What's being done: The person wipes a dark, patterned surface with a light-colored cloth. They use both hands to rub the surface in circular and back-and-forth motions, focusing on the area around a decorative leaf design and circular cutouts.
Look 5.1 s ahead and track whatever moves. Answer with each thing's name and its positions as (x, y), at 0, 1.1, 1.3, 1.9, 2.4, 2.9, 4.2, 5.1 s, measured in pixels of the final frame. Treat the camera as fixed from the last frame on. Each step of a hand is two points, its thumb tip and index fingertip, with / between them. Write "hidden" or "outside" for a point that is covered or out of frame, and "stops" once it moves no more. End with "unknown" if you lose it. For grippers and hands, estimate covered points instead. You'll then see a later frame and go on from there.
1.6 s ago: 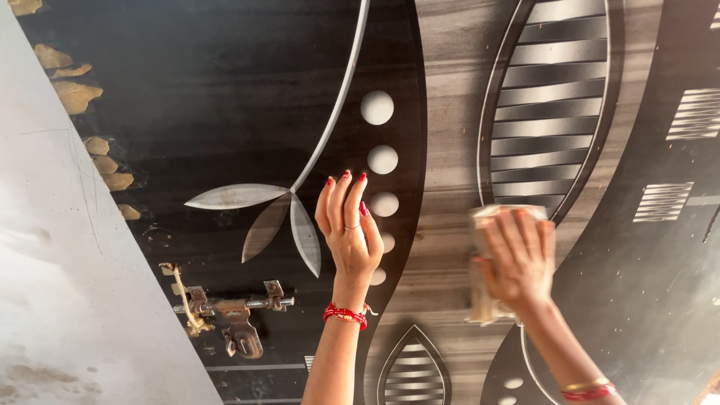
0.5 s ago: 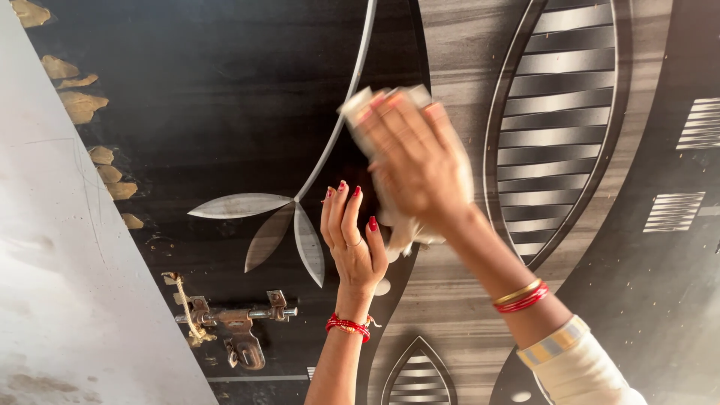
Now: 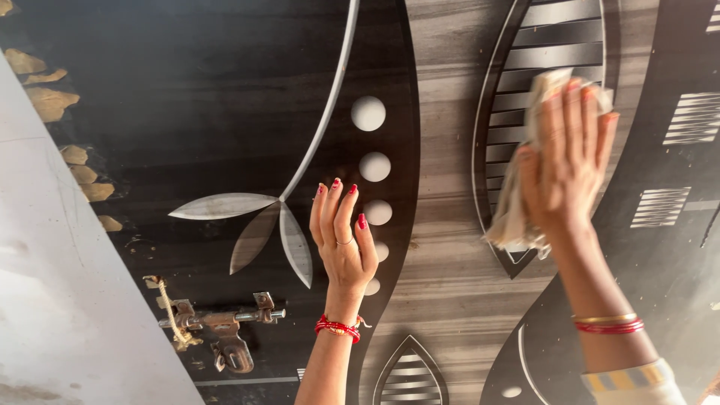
cream cleaning cloth: (551, 163) (508, 286) (428, 308) (620, 209) (468, 190) (431, 277) (344, 232) (366, 249)
left hand: (360, 216)/(351, 189) (369, 216)/(360, 190) (369, 215)/(361, 190) (367, 218)/(359, 192) (362, 219)/(355, 195) (334, 235)/(327, 212) (331, 232)/(315, 204) (392, 238)/(350, 206)
right hand: (532, 141)/(556, 96) (496, 283)/(506, 239) (402, 309)/(387, 282) (621, 184)/(658, 149) (438, 179)/(446, 131) (402, 284)/(388, 252) (314, 247)/(304, 202) (388, 242)/(378, 193)

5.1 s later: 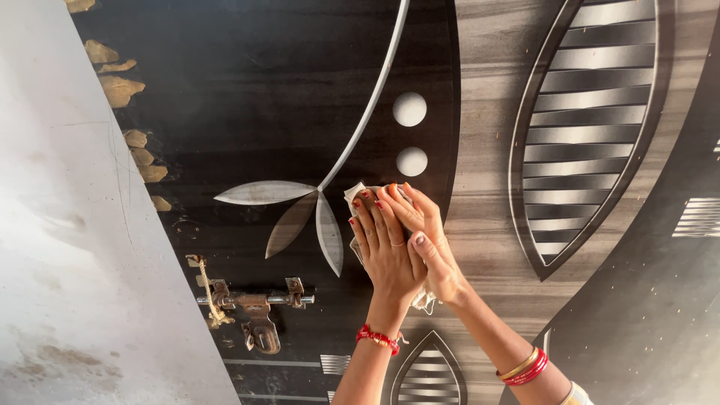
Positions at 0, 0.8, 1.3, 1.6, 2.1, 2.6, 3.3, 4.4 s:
cream cleaning cloth: (391, 241) (391, 205) (468, 198) (445, 139) (310, 184) (325, 255) (338, 344) (481, 285)
left hand: (417, 232)/(378, 197) (425, 190)/(414, 146) (517, 202)/(532, 155) (494, 130)/(497, 77) (322, 157)/(282, 120) (343, 235)/(311, 206) (355, 334)/(338, 307) (526, 290)/(547, 253)
right hand: (415, 234)/(407, 186) (573, 166)/(569, 147) (591, 173)/(584, 153) (593, 172)/(580, 156) (589, 175)/(577, 159) (586, 171)/(576, 158) (585, 173)/(577, 156) (595, 175)/(583, 156)

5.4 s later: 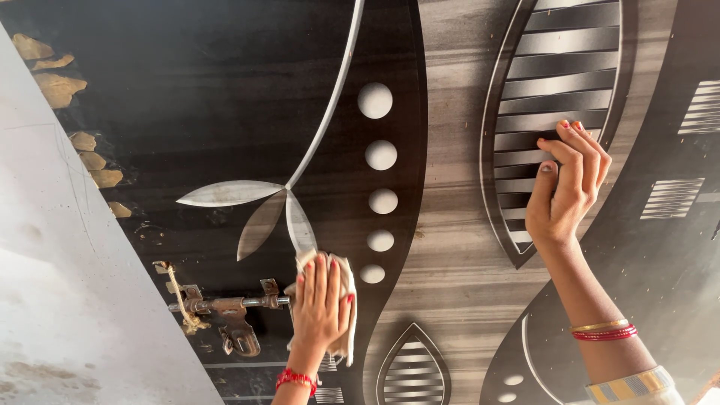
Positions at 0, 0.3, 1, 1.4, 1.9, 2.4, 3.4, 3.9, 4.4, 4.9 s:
cream cleaning cloth: (324, 306) (317, 340) (432, 304) (408, 230) (444, 206) (447, 200) (461, 226) (575, 232) (448, 198) (327, 183)
left hand: (347, 294)/(333, 263) (330, 327)/(309, 304) (466, 299)/(469, 267) (442, 221)/(435, 182) (471, 187)/(449, 151) (469, 191)/(447, 162) (374, 218)/(373, 195) (361, 228)/(356, 208) (353, 239)/(346, 223) (363, 249)/(360, 233)
right hand: (553, 162)/(543, 143) (551, 161)/(542, 144) (552, 160)/(543, 144) (552, 162)/(541, 144) (553, 160)/(543, 142) (481, 203)/(470, 165) (418, 225)/(416, 187) (559, 213)/(577, 175) (416, 186)/(405, 144) (282, 191)/(246, 161)

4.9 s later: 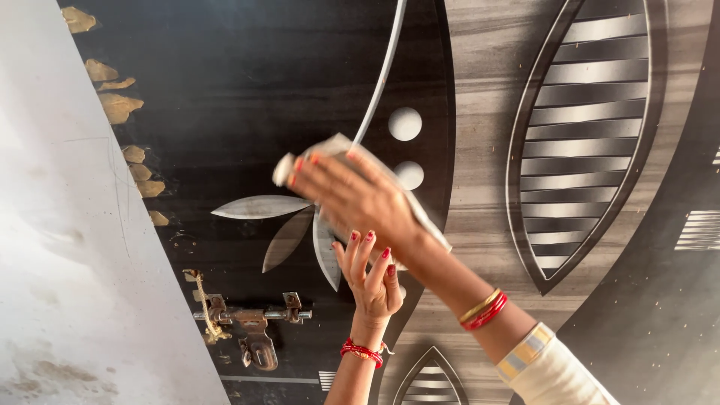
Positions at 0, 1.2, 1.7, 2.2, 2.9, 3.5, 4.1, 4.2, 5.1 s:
cream cleaning cloth: (360, 200) (715, 275) (631, 309) (477, 307) (455, 271) (625, 317) (527, 339) (509, 325) (358, 225)
left hand: (390, 267)/(387, 250) (393, 258)/(391, 240) (394, 256)/(391, 238) (393, 256)/(395, 233) (390, 256)/(389, 234) (392, 254)/(391, 233) (394, 254)/(394, 233) (394, 253)/(393, 233) (359, 264)/(349, 249)
right hand: (316, 206)/(287, 176) outside (638, 293)/(676, 265) (446, 321)/(415, 285) (412, 273)/(402, 240) (630, 298)/(647, 263) (512, 324)/(527, 296) (485, 311)/(493, 283) (319, 226)/(289, 200)

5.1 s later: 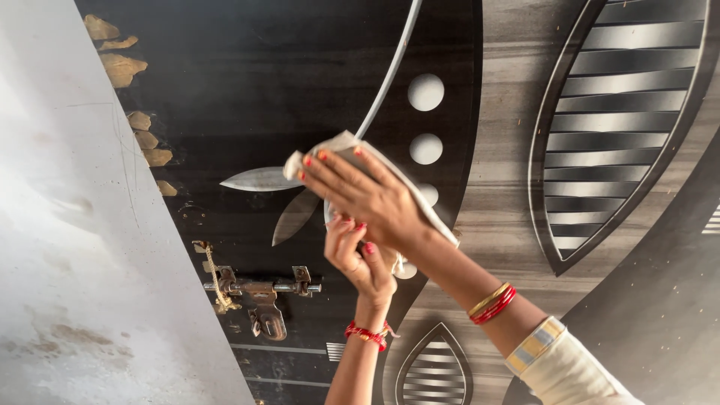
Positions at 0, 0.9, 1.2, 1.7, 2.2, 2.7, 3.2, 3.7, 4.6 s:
cream cleaning cloth: (371, 200) (400, 326) (417, 307) (608, 235) (470, 167) (349, 218) (391, 316) (441, 285) (572, 328)
left hand: (371, 241)/(361, 225) (309, 244)/(299, 227) (320, 239)/(309, 221) (337, 241)/(333, 218) (340, 246)/(335, 218) (328, 252)/(310, 220) (328, 250)/(315, 219) (331, 243)/(322, 216) (337, 241)/(329, 216)
right hand: (330, 201)/(300, 173) (366, 335)/(337, 322) (378, 314)/(354, 298) (605, 211)/(657, 174) (437, 151)/(453, 95) (305, 232)/(280, 190) (347, 320)/(336, 296) (406, 285)/(397, 265) (575, 303)/(625, 290)

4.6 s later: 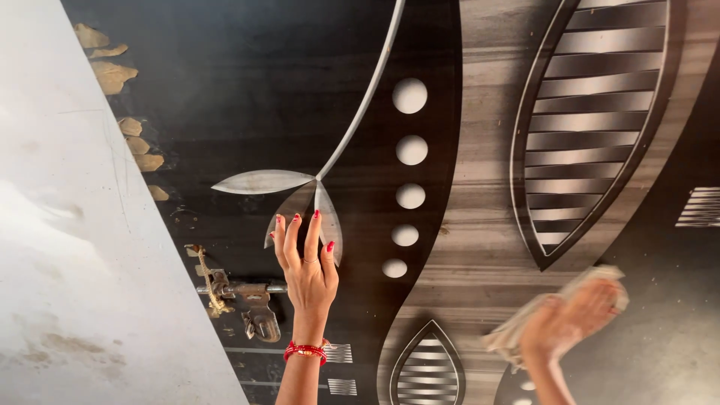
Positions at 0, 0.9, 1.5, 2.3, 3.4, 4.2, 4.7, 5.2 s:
cream cleaning cloth: (557, 318) (371, 194) (578, 171) (659, 323) (380, 228) (400, 238) (424, 264) (336, 172)
left hand: (326, 240)/(317, 215) (327, 250)/(304, 216) (329, 245)/(312, 215) (332, 245)/(315, 216) (322, 244)/(302, 213) (430, 232)/(419, 192) (456, 281)/(488, 254) (361, 155)/(327, 114)
right hand: (558, 293)/(605, 279) (328, 188)/(309, 149) (564, 145)/(595, 93) (699, 295)/outside (343, 243)/(340, 177) (472, 193)/(459, 145) (509, 164)/(501, 143) (513, 165)/(503, 146)

